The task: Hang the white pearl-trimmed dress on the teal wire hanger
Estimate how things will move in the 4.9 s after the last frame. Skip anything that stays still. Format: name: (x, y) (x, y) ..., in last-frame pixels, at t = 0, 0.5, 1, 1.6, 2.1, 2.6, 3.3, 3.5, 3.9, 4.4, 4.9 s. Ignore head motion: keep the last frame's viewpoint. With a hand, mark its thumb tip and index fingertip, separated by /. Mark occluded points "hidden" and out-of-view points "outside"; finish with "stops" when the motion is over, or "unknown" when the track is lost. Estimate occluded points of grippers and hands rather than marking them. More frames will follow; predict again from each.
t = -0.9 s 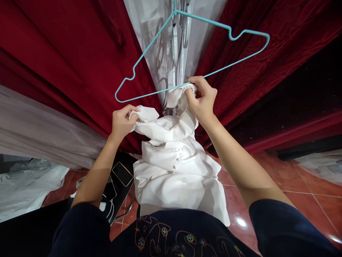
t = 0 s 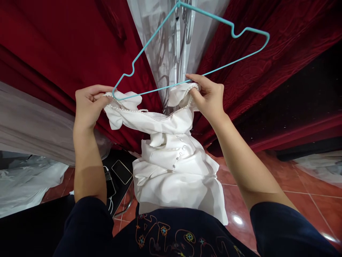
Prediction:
white pearl-trimmed dress: (175, 150) (175, 146) (173, 147) (173, 146) (175, 143) (175, 143) (173, 146) (172, 147) (172, 147) (173, 146) (171, 149)
teal wire hanger: (183, 57) (184, 57) (186, 55) (184, 57) (182, 58) (177, 59) (180, 60) (178, 58) (181, 60) (173, 61) (173, 61)
left hand: (114, 97)/(115, 89) (127, 56)/(130, 50) (166, 83)/(173, 85) (163, 90)/(171, 92) (159, 92)/(169, 92) (157, 92)/(164, 94) (160, 91)/(167, 94) (158, 88)/(163, 90) (123, 72)/(129, 69) (128, 101)/(129, 102) (146, 89)/(153, 84)
right hand: (190, 88)/(185, 78) (187, 87)/(181, 84) (190, 87)/(185, 86) (242, 79)/(270, 52) (274, 31)/(280, 34) (227, 34)/(217, 35) (171, 96)/(168, 90) (168, 94)/(164, 88) (177, 93)/(171, 90) (179, 93)/(168, 90) (178, 95)/(167, 89)

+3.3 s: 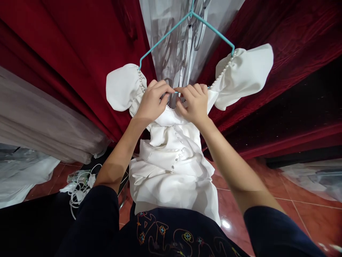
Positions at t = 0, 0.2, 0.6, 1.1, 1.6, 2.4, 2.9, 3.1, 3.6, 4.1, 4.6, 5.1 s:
teal wire hanger: (188, 64) (187, 62) (189, 64) (182, 64) (182, 64) (188, 65) (187, 62) (183, 62) (191, 61) (196, 63) stops
left hand: (166, 92)/(172, 96) (164, 88)/(169, 91) (132, 70)/(138, 68) (132, 99)/(134, 100) (154, 88)/(161, 84) (158, 96)/(163, 96) (156, 95)/(164, 95) (153, 95)/(161, 94) (156, 94)/(164, 94) (161, 98)/(170, 94) (141, 112)/(141, 109) (129, 62)/(119, 63)
right hand: (176, 98)/(173, 92) (174, 95)/(170, 89) (182, 95)/(176, 92) (184, 95)/(174, 92) (183, 98)/(173, 90) (181, 97)/(184, 98) (238, 55)/(252, 37) (223, 64)/(230, 52) (277, 67)/(249, 73) (191, 93)/(183, 92) stops

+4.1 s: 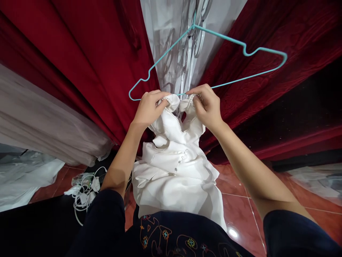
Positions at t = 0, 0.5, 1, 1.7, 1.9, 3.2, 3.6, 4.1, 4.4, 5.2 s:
white pearl-trimmed dress: (175, 153) (175, 153) (178, 150) (178, 150) (176, 151) (178, 145) (177, 145) (178, 144) (176, 143) (176, 147)
teal wire hanger: (198, 69) (198, 68) (199, 67) (200, 68) (200, 67) (200, 63) (196, 65) (190, 64) (187, 63) (192, 69)
left hand: (164, 101)/(173, 97) (144, 115)/(145, 112) (134, 69)/(124, 69) (155, 78)/(159, 78) (153, 78)/(162, 75) (151, 76)/(155, 66) (142, 78)/(149, 55) (144, 74)/(149, 56) (147, 75)/(151, 59) (122, 152)/(114, 145)

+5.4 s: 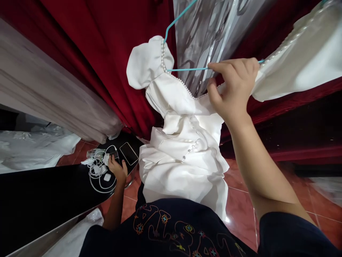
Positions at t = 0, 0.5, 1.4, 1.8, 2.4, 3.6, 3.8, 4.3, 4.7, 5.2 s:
teal wire hanger: (219, 39) (211, 44) (203, 60) (207, 39) (215, 29) (227, 31) (236, 29) (238, 29) (245, 29) (243, 27)
left hand: (124, 159)/(115, 154) (131, 145)/(120, 139) (133, 50)/(149, 41) (157, 77)/(160, 70) (166, 59)/(170, 59) (174, 68)/(176, 68) (156, 78)/(152, 76) (138, 30)/(129, 28) (162, 25)/(166, 14) (195, 74)/(211, 76)
right hand: (210, 83)/(206, 69) (208, 86)/(206, 71) (216, 85)/(212, 71) (207, 84)/(202, 71) (259, 41)/(290, 4) (226, 72)/(217, 79) (235, 69)/(227, 76) (230, 69)/(224, 77) (233, 69)/(226, 78) (236, 78)/(230, 68)

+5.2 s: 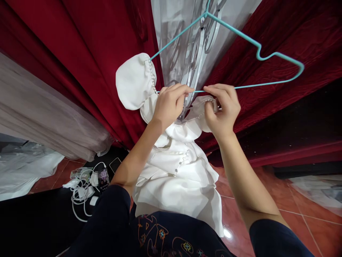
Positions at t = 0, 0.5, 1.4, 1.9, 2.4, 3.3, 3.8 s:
teal wire hanger: (211, 64) (206, 65) (198, 65) (199, 66) (193, 65) (196, 64) (206, 63)
left hand: (179, 95)/(192, 97) (177, 96)/(191, 96) (174, 93)/(184, 91) (150, 65)/(148, 63) (146, 104)/(152, 101) (164, 99)/(175, 95) (165, 99)/(176, 95)
right hand: (211, 100)/(206, 91) (296, 53)/(316, 32) (191, 100)/(186, 93) (194, 98)/(190, 95) (192, 96)/(187, 94) (247, 67)/(254, 53) (279, 85)/(272, 73)

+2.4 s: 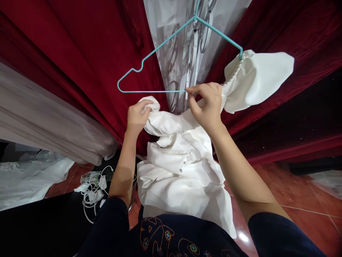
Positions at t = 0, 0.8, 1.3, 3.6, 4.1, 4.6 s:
teal wire hanger: (189, 66) (192, 65) (202, 63) (202, 64) (191, 66) (194, 66)
left hand: (147, 107)/(152, 104) (163, 101)/(174, 97) (164, 100)/(175, 97) (173, 95)/(186, 96) (170, 96)/(183, 96) (171, 92)/(180, 90)
right hand: (191, 96)/(186, 95) (243, 63)/(249, 49) (280, 77)/(272, 65) unknown

